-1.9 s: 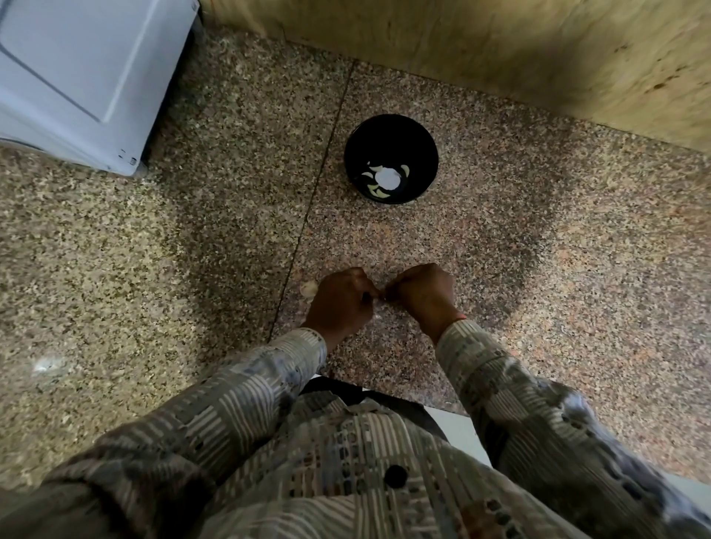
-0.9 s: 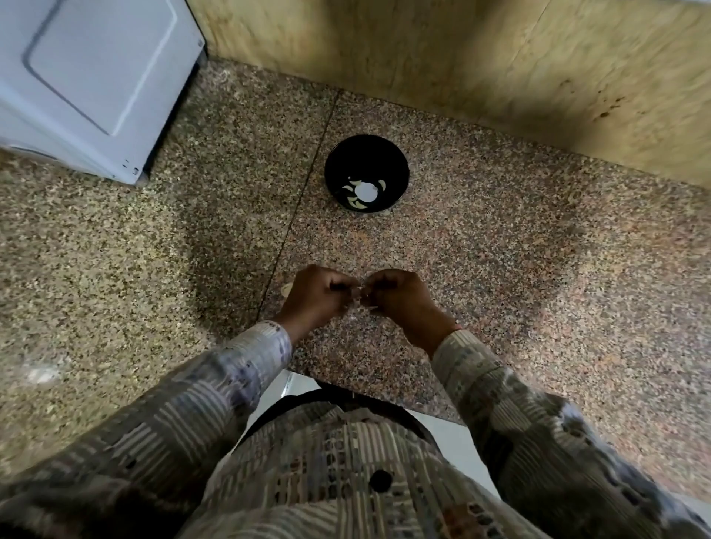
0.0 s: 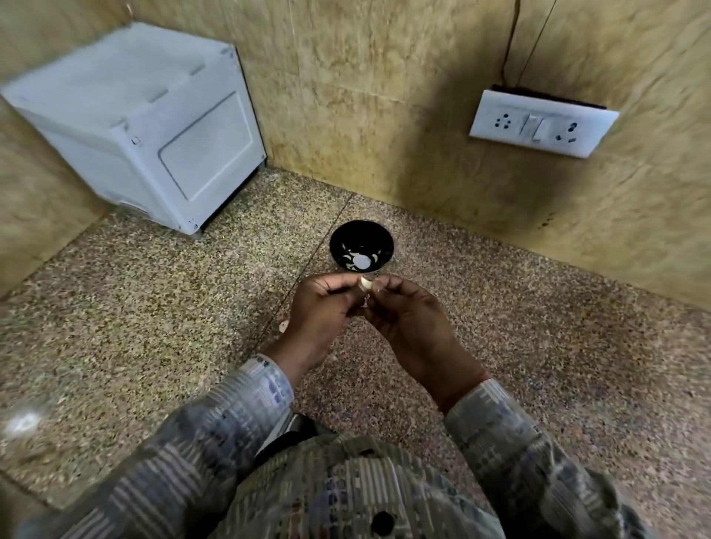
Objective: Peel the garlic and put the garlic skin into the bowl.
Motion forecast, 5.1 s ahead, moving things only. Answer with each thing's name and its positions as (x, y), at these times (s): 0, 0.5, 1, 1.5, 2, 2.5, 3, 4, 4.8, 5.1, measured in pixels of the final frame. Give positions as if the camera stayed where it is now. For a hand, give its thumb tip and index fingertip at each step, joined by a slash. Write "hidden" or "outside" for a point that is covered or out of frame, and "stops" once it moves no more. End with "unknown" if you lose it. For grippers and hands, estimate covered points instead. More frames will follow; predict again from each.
garlic clove: (366, 284) (366, 297) (343, 304) (344, 315) (347, 312) stops
garlic skin scraps: hidden hidden (358, 302) (350, 314) (343, 326) hidden hidden (357, 352) (395, 369) (374, 350)
left hand: (364, 288)/(371, 279) (359, 297)/(363, 293) (334, 307)/(339, 306) (336, 307)/(339, 303) (337, 305)/(340, 306) (320, 312)/(323, 313) (308, 344)/(315, 347) (306, 352)/(303, 354) (348, 370)/(351, 376) (333, 364)/(336, 365)
right hand: (373, 294)/(373, 287) (371, 302)/(369, 298) (349, 313)/(347, 298) (343, 311)/(343, 308) (348, 325)/(342, 326) (332, 358)/(327, 363) (348, 320)/(343, 327) (356, 356)/(356, 350) (391, 370)/(392, 366) (374, 355)/(373, 350)

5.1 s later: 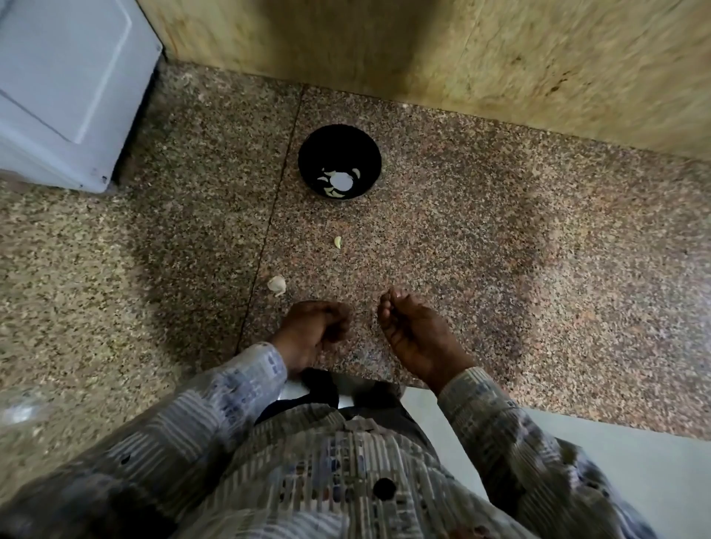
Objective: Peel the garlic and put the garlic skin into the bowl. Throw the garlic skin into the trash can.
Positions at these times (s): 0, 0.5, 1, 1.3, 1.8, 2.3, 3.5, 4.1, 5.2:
garlic skin scraps: (393, 292) (318, 337) outside outside outside hidden hidden hidden hidden
left hand: (346, 315)/(349, 315) (308, 350)/(315, 344) outside outside outside outside outside outside unknown
right hand: (393, 297)/(393, 293) (325, 332)/(325, 330) outside outside outside outside outside outside unknown

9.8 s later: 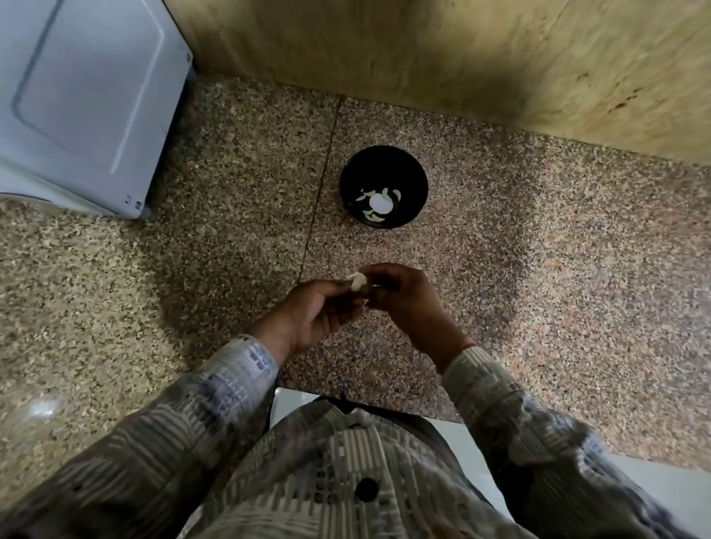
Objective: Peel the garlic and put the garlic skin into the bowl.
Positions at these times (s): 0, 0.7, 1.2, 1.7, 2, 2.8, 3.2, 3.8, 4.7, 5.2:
partial garlic bulb: (358, 281) (364, 301) (363, 308) (346, 308) (341, 304) (315, 304) (322, 310) (316, 291) stops
small garlic clove: hidden hidden hidden hidden hidden hidden hidden (315, 317) (322, 323) (357, 326)
left hand: (348, 288)/(358, 287) (358, 313)/(357, 300) (354, 317)/(353, 310) (330, 308)/(340, 312) (333, 307)/(335, 308) (305, 315)/(310, 317) (311, 327)/(316, 322) (310, 328)/(314, 323) (308, 329)/(312, 324) (353, 329)/(352, 324)
right hand: (360, 293)/(361, 279) (368, 313)/(366, 302) (370, 320)/(364, 311) (346, 318)/(342, 312) (342, 316)/(337, 309) (327, 293)/(323, 296) (330, 302)/(324, 299) (314, 287)/(313, 284) (333, 322)/(328, 323) (360, 331)/(361, 327)

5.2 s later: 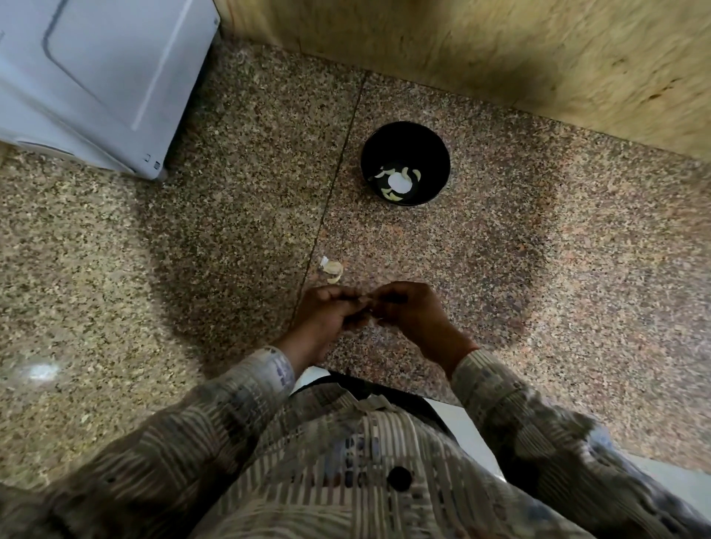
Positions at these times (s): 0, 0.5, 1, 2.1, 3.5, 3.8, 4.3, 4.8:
small garlic clove: (369, 302) (401, 306) (401, 308) (492, 284) (565, 308) (560, 306) (531, 274) (455, 254)
left hand: (364, 305)/(363, 300) (395, 313)/(395, 311) (389, 310)/(399, 308) (478, 289)/(484, 283) (565, 328)/(573, 307) (543, 308)/(548, 293) (526, 286)/(536, 281) (440, 250)/(455, 241)
right hand: (372, 307)/(372, 303) (406, 304)/(406, 308) (406, 302)/(409, 306) (512, 299)/(503, 289) (579, 328)/(570, 305) (591, 328)/(572, 305) (551, 277)/(533, 265) (462, 262)/(462, 247)

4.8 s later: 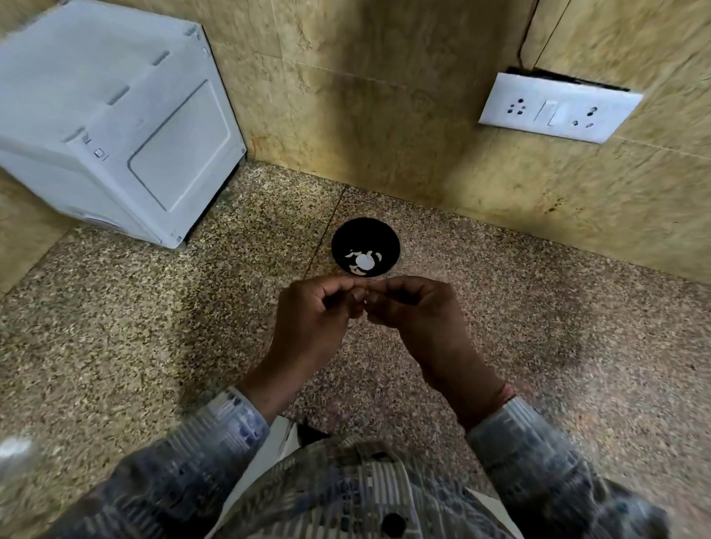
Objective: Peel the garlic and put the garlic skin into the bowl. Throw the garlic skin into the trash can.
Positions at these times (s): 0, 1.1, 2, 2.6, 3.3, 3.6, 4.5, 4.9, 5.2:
small garlic clove: (366, 295) (346, 305) (351, 317) (347, 321) (347, 321) (347, 321) hidden hidden hidden
left hand: (356, 292)/(366, 285) (338, 300)/(345, 301) (358, 318)/(355, 329) (358, 362)/(356, 368) (338, 352)/(339, 350) (332, 351)/(334, 352) outside outside outside
right hand: (367, 298)/(370, 290) (354, 313)/(352, 305) (386, 375)/(386, 368) (381, 376)/(380, 370) (386, 366)/(386, 359) (383, 354)/(380, 347) outside/(254, 536) outside outside

